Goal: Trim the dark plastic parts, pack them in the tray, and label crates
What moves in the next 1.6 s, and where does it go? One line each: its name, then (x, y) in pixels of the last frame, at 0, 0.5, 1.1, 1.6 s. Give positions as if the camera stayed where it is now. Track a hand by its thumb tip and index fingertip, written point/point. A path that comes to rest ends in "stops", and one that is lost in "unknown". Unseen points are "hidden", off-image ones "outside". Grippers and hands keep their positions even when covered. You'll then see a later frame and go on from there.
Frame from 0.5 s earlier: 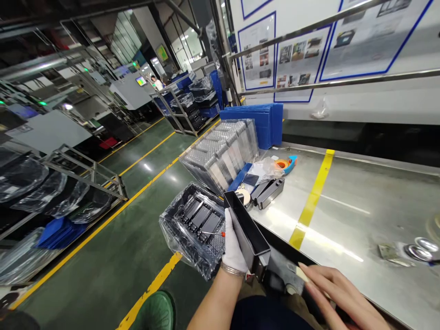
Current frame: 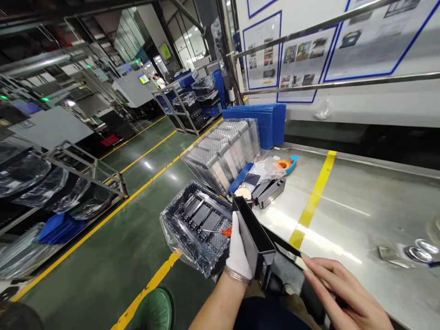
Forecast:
dark plastic housing: (254, 238) (263, 257) (274, 250) (275, 240)
trimming knife: (301, 263) (305, 250) (309, 236) (309, 231)
left hand: (237, 212)/(255, 208) (243, 225)/(261, 228) (282, 234)/(275, 205) (285, 221)/(252, 199)

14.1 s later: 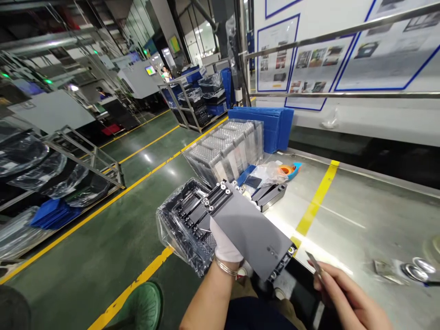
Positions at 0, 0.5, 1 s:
dark plastic housing: (249, 231) (251, 241) (226, 232)
trimming knife: (320, 271) (301, 271) (319, 245)
left hand: (214, 211)/(236, 207) (220, 212)/(231, 222) (200, 213)/(218, 208)
right hand: (319, 277)/(306, 263) (301, 266)/(298, 278) (312, 241)/(315, 246)

